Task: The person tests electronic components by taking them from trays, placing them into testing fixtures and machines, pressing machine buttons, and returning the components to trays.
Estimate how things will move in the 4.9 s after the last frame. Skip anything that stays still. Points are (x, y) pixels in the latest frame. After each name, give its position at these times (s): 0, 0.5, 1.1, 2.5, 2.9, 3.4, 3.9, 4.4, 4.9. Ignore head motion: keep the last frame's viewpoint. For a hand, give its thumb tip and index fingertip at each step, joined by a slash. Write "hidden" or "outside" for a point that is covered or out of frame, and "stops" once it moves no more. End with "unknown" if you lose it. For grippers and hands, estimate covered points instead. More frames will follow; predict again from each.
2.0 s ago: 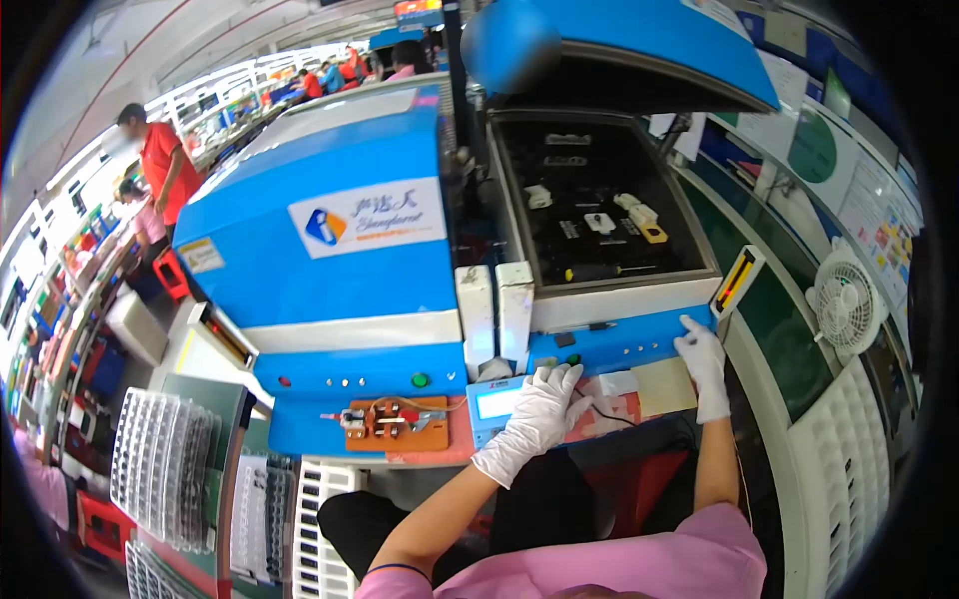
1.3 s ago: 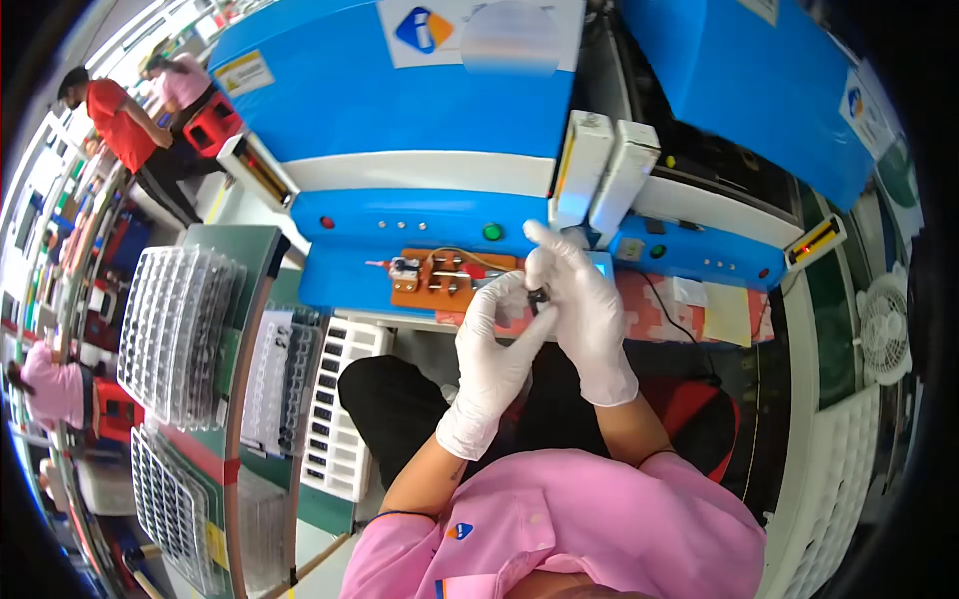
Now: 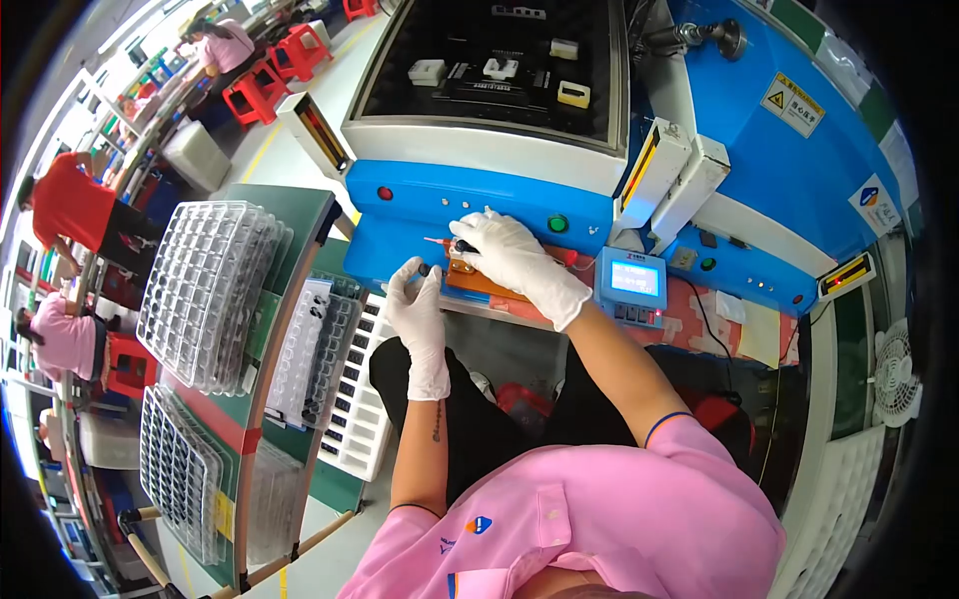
small black electronic component: (424, 270) (461, 245) hidden (461, 247) stops
small black electronic component: (463, 246) (561, 226) hidden hidden hidden (501, 60) (501, 60) (501, 60) hidden
small black electronic component: (502, 64) (502, 64) hidden hidden hidden hidden hidden (511, 320) (257, 285)
left hand: (436, 271)/(421, 262) (470, 250)/(454, 235) (464, 247)/(431, 225) (422, 230)/(385, 188) (423, 232)/(385, 190) (419, 230)/(389, 192) (415, 231)/(385, 195) (498, 327)/(486, 282) (276, 329)/(275, 299)
right hand: (462, 251)/(459, 231) (560, 241)/(557, 214) (485, 276)/(481, 264) (475, 46)/(477, 53) (495, 62)/(507, 58) (478, 87)/(474, 70) (560, 226)/(564, 194) (516, 335)/(494, 295) (519, 377)/(504, 356)

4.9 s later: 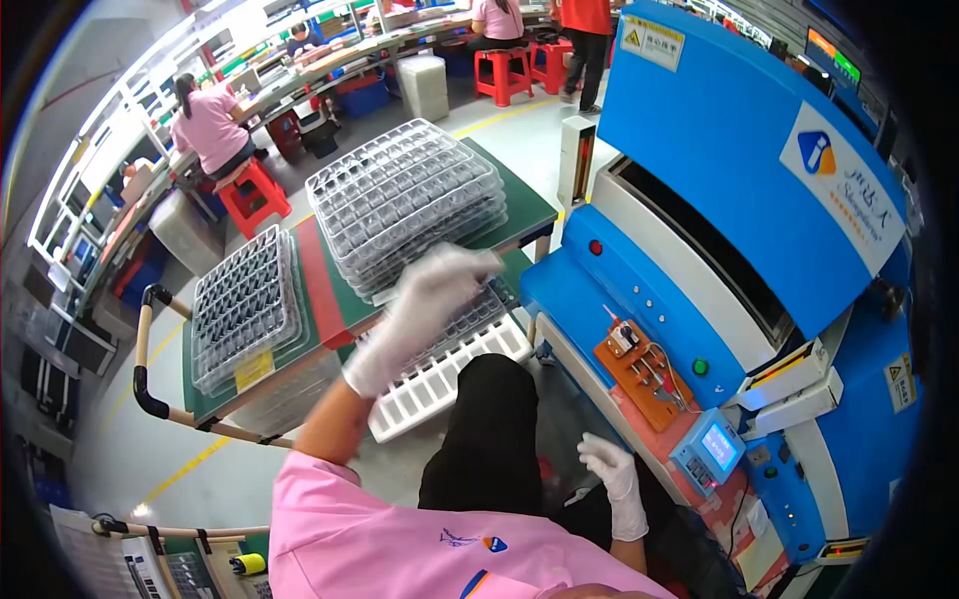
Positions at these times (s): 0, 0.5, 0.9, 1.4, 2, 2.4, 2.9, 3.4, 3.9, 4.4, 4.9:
small black electronic component: (625, 332) (625, 332) (625, 332) (625, 332) (625, 332) (625, 332) (627, 332) (703, 367) (744, 405) (778, 440) (781, 450)
small black electronic component: (479, 242) (369, 142) hidden hidden hidden hidden hidden hidden hidden hidden hidden
small black electronic component: hidden hidden hidden hidden hidden (425, 327) (591, 353) (625, 330) stops
left hand: (478, 287)/(497, 266) (364, 141)/(375, 135) (360, 149)/(380, 139) (204, 320)/(196, 319) (197, 313)/(194, 318) (413, 329)/(419, 313) (598, 360)/(598, 343) (627, 338)/(623, 318) (635, 339)/(611, 301) (626, 314)/(606, 286) (604, 279)/(613, 301)
right hand: (588, 460)/(590, 436) (590, 477)/(591, 468) (586, 477)/(587, 468) (583, 479)/(583, 470) (585, 478)/(586, 461) (651, 387)/(659, 363) (634, 336)/(642, 317) (699, 377)/(714, 355) (650, 377)/(660, 360) (786, 452)/(789, 441) (790, 457)/(786, 451)

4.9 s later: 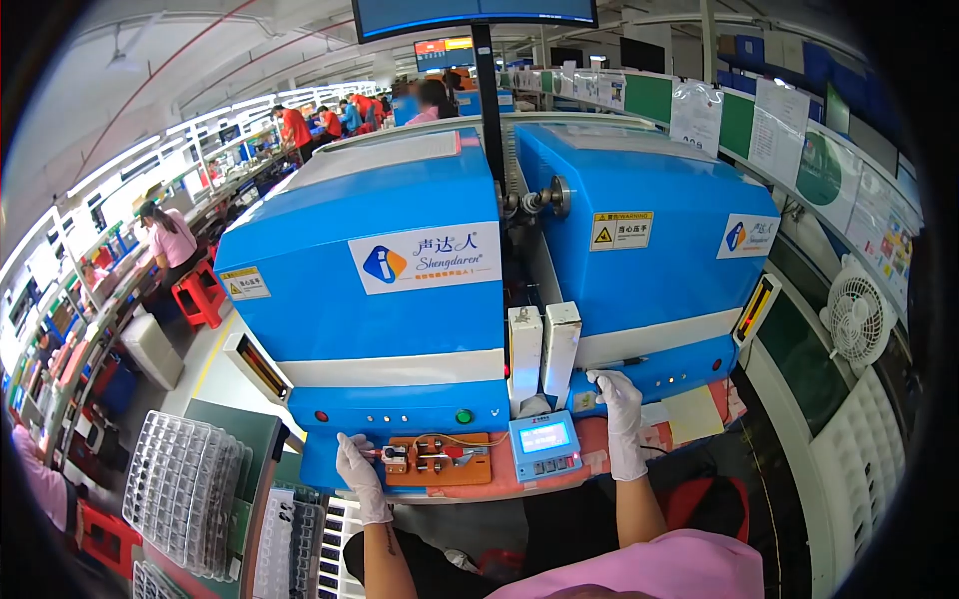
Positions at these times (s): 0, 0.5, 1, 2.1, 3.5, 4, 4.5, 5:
right hand: (601, 377)/(594, 376) (599, 380)/(592, 378) (597, 381)/(593, 378) (596, 382)/(592, 379) (616, 239)/(615, 248) (625, 258)/(628, 250) stops

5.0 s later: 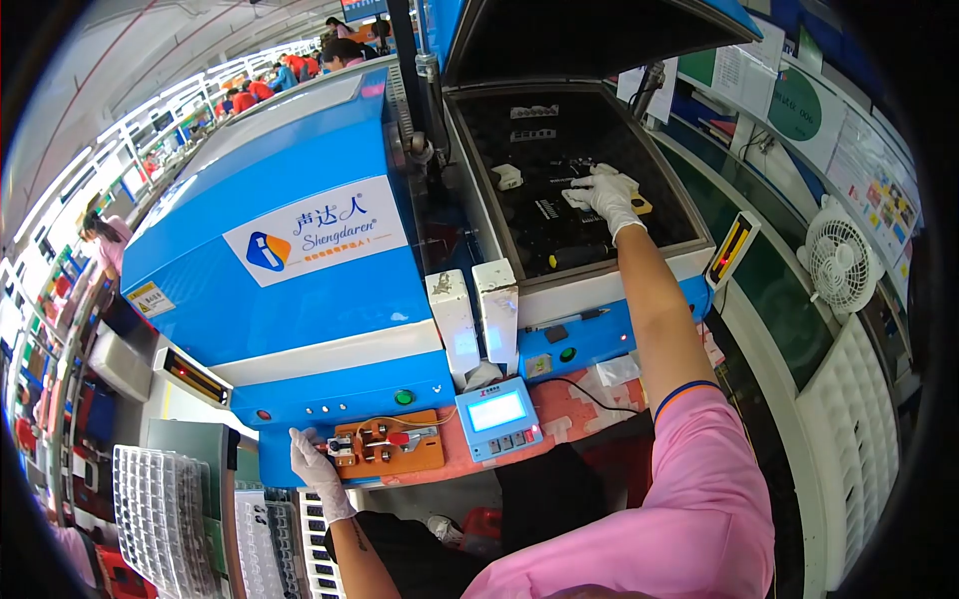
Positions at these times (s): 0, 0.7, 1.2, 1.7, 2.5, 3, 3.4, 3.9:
small black electronic component: hidden hidden hidden hidden (680, 340) (640, 390) (595, 438) (524, 500)
left hand: (291, 430)/(313, 432) (291, 431)/(314, 432) (293, 431)/(313, 433) (293, 429)/(313, 430) (586, 402)/(578, 363) (590, 452)/(585, 415) (544, 499)/(547, 486) (519, 500)/(524, 484)
right hand: (571, 195)/(576, 185) (571, 189)/(569, 181) (574, 197)/(574, 187) (592, 201)/(600, 191) (683, 328)/(684, 309) (585, 440)/(573, 418) (721, 369)/(723, 360) (716, 366)/(717, 361)

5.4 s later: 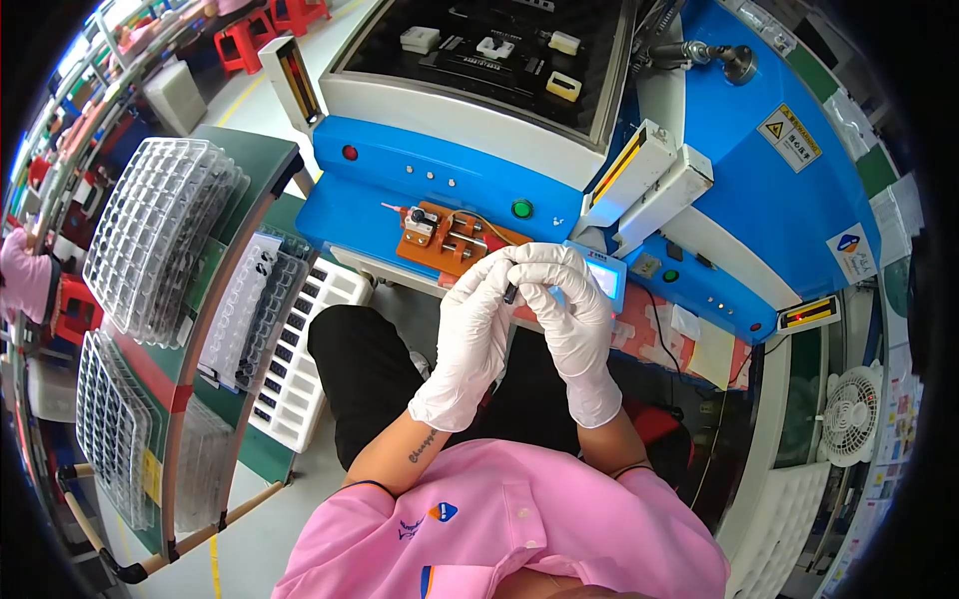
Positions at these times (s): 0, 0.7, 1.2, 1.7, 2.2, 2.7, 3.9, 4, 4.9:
small black electronic component: (511, 294) (513, 284) (517, 292) (392, 317) (261, 269) hidden hidden hidden hidden
left hand: (496, 267)/(512, 249) (497, 270)/(508, 251) (503, 275)/(521, 255) (379, 317)/(382, 298) (259, 279)/(257, 265) (269, 271)/(265, 256) (107, 470)/(108, 474) (106, 468)/(108, 469) (337, 357)/(336, 336)
right hand: (520, 287)/(517, 276) (515, 290)/(538, 236) (552, 281)/(547, 232) (500, 352)/(489, 326) (485, 393)/(481, 385) (484, 391)/(481, 383) (479, 372)/(480, 370) (475, 375)/(475, 369) (514, 227)/(515, 211)

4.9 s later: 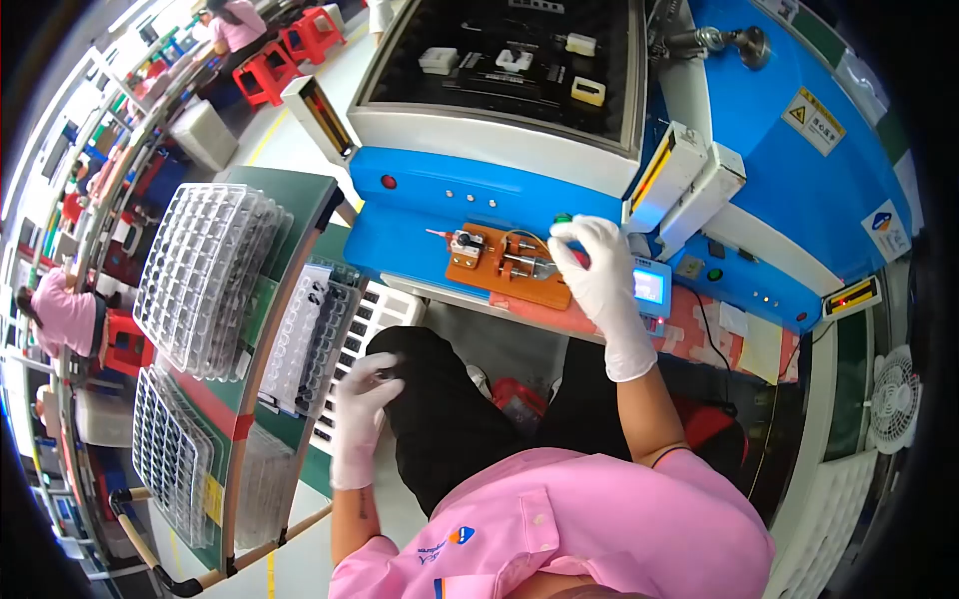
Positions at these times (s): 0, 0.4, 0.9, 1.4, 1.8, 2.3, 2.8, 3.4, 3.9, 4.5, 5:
small black electronic component: (463, 238) (465, 238) (578, 262) (556, 258) (546, 259) hidden hidden hidden hidden (509, 49) (509, 49)
small black electronic component: (387, 373) (423, 283) (463, 239) (461, 238) (462, 239) (464, 240) (464, 240) (464, 240) (464, 240) (464, 240) hidden
left hand: (395, 382)/(393, 362) (434, 287)/(425, 271) (473, 243)/(454, 220) (471, 243)/(435, 221) (471, 242)/(436, 221) (412, 213)/(379, 188) (419, 217)/(385, 179) (424, 215)/(385, 178) (424, 215)/(384, 178) (418, 220)/(388, 181) (459, 255)/(438, 211)
right hand: (556, 245)/(556, 228) (461, 246)/(459, 229) (567, 271)/(569, 250) (551, 264)/(554, 247) (542, 262)/(544, 247) (447, 111)/(455, 99) (482, 44)/(494, 52) (503, 52)/(519, 47) (507, 53)/(527, 41) (570, 231)/(572, 190) (539, 273)/(531, 239)

